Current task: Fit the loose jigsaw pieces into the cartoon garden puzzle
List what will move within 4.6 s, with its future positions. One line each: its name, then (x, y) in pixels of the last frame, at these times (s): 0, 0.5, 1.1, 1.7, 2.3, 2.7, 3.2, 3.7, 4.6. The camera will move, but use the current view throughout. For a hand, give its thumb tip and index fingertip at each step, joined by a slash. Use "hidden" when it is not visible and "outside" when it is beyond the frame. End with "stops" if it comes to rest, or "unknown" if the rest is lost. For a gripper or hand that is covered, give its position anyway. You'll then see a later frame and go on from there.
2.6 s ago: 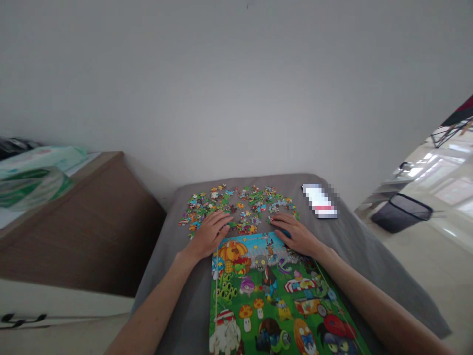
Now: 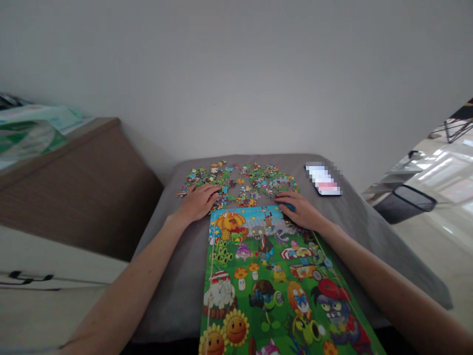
left hand: (217, 193)/(221, 189) (216, 195)/(221, 190) (217, 196)/(221, 190) (221, 199)/(228, 195) (213, 198)/(219, 188) (213, 195)/(215, 187) (232, 199)/(233, 193) (234, 198)/(232, 199) (211, 213)/(209, 210)
right hand: (280, 205)/(272, 202) (268, 194)/(260, 193) (240, 204)/(234, 197) (248, 193)/(241, 192) (242, 200)/(238, 201) (251, 191)/(246, 187) (275, 199)/(266, 191) (268, 202)/(259, 200) (259, 199)/(251, 193)

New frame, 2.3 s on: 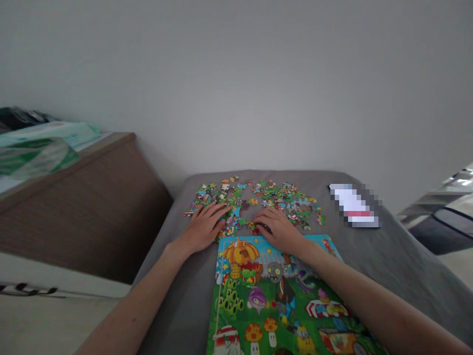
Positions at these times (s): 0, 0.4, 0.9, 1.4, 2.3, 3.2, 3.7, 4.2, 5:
white face-down jigsaw piece: hidden hidden hidden (251, 223) (244, 222) (244, 222) (229, 223) (242, 220) (262, 215)
left hand: (224, 220)/(231, 208) (224, 216)/(227, 206) (246, 224)/(246, 216) (249, 222)/(246, 222) (221, 240)/(220, 235) (210, 212)/(208, 198) (221, 228)/(226, 225) (227, 221)/(232, 217) (218, 210)/(220, 200)
right hand: (258, 225)/(253, 225) (268, 215)/(262, 210) (297, 228)/(285, 217) (288, 230)/(278, 226) (278, 227)/(268, 218) (240, 224)/(234, 212) (250, 227)/(239, 213) (251, 230)/(243, 224) (315, 221)/(306, 209)

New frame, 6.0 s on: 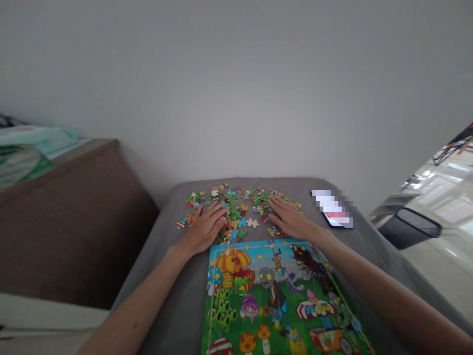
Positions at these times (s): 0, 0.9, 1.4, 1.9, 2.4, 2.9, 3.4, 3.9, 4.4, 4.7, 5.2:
left hand: (223, 218)/(229, 209) (191, 213)/(184, 204) (201, 222)/(198, 205) (201, 222)/(200, 212) (209, 216)/(211, 208) (207, 220)/(210, 212) (228, 238)/(234, 235) (225, 234)/(230, 230) (224, 232)/(229, 227) (223, 230)/(228, 224) (222, 229)/(228, 219)
right hand: (268, 217)/(266, 203) (259, 198)/(255, 191) (261, 203)/(253, 196) (263, 206)/(256, 199) (268, 240)/(255, 226) (285, 234)/(278, 220) (288, 233)/(278, 218) (294, 231)/(283, 223) (307, 220)/(293, 218) (289, 233)/(282, 226) (292, 225)/(283, 222)

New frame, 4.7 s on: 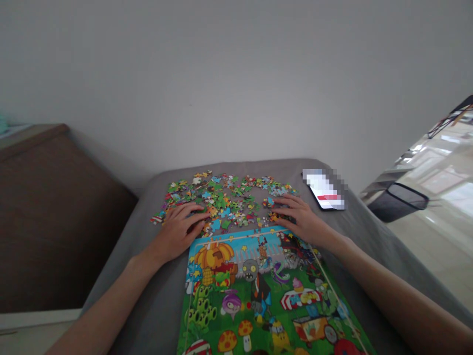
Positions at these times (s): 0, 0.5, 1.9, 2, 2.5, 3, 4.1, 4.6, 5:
orange and yellow jigsaw piece: (273, 218) (278, 211) (246, 272) stops
red and orange jigsaw piece: hidden hidden hidden hidden (191, 232) (207, 246) (230, 274) stops
left hand: (205, 222)/(212, 215) (203, 222)/(210, 210) (216, 213)/(218, 205) (212, 205)/(214, 199) (195, 237)/(194, 231) (208, 241)/(209, 242) (217, 228)/(218, 213) (211, 220)/(217, 213) (218, 218)/(216, 213)
right hand: (277, 220)/(271, 212) (279, 213)/(270, 209) (253, 276)/(238, 269) (254, 275)/(238, 269) (254, 275)/(239, 269) (251, 275)/(236, 268) (252, 275)/(238, 267) (255, 285)/(238, 273) (252, 280)/(239, 273)

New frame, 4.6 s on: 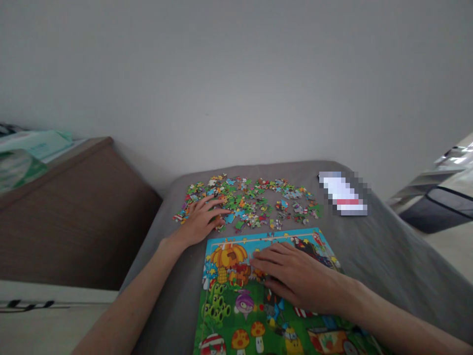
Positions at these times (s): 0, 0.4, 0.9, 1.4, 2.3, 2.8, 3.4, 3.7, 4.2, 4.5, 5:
sky-blue jigsaw piece: (229, 218) (229, 218) (248, 303) stops
blue and orange jigsaw piece: hidden hidden hidden hidden (182, 215) (185, 216) (209, 235) (227, 248) (236, 257) hidden hidden
left hand: (224, 220)/(230, 214) (231, 218)/(229, 214) (243, 254)/(243, 257) (235, 222)/(242, 217) (188, 218)/(188, 212) (192, 219)/(194, 210) (212, 240)/(216, 235) (229, 246)/(232, 251) (224, 232)/(230, 231) (186, 209)/(197, 207) (189, 218)/(190, 214)
right hand: (266, 284)/(249, 272) (262, 279)/(250, 271) (265, 277)/(250, 270) (264, 277)/(250, 269) (267, 277)/(249, 272) (268, 277)/(249, 272) (267, 277)/(249, 273) (266, 277)/(249, 272) (258, 282)/(239, 262) (260, 279)/(248, 264) (268, 268)/(257, 260)

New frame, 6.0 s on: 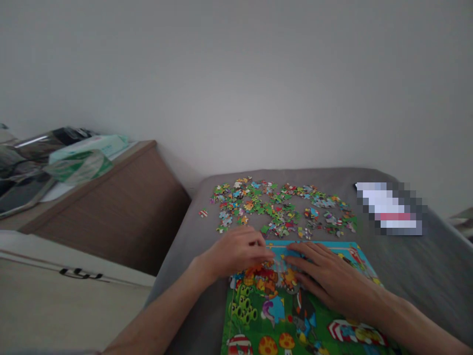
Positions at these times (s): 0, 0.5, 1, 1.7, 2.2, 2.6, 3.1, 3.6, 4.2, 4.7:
left hand: (268, 258)/(271, 257) (270, 261)/(280, 261) (224, 208)/(224, 205) (233, 213)/(239, 207) (230, 212)/(234, 204) (232, 209)/(235, 203) (249, 222)/(258, 217) (272, 250)/(281, 249) (249, 226)/(256, 224) (251, 226)/(257, 225)
right hand: (298, 274)/(284, 264) (299, 274)/(284, 265) (297, 281)/(278, 269) (290, 294)/(270, 272) (286, 298)/(268, 273) (286, 299)/(268, 275) (291, 274)/(276, 249) (291, 280)/(283, 272) (301, 252)/(294, 241) (311, 214)/(307, 206)

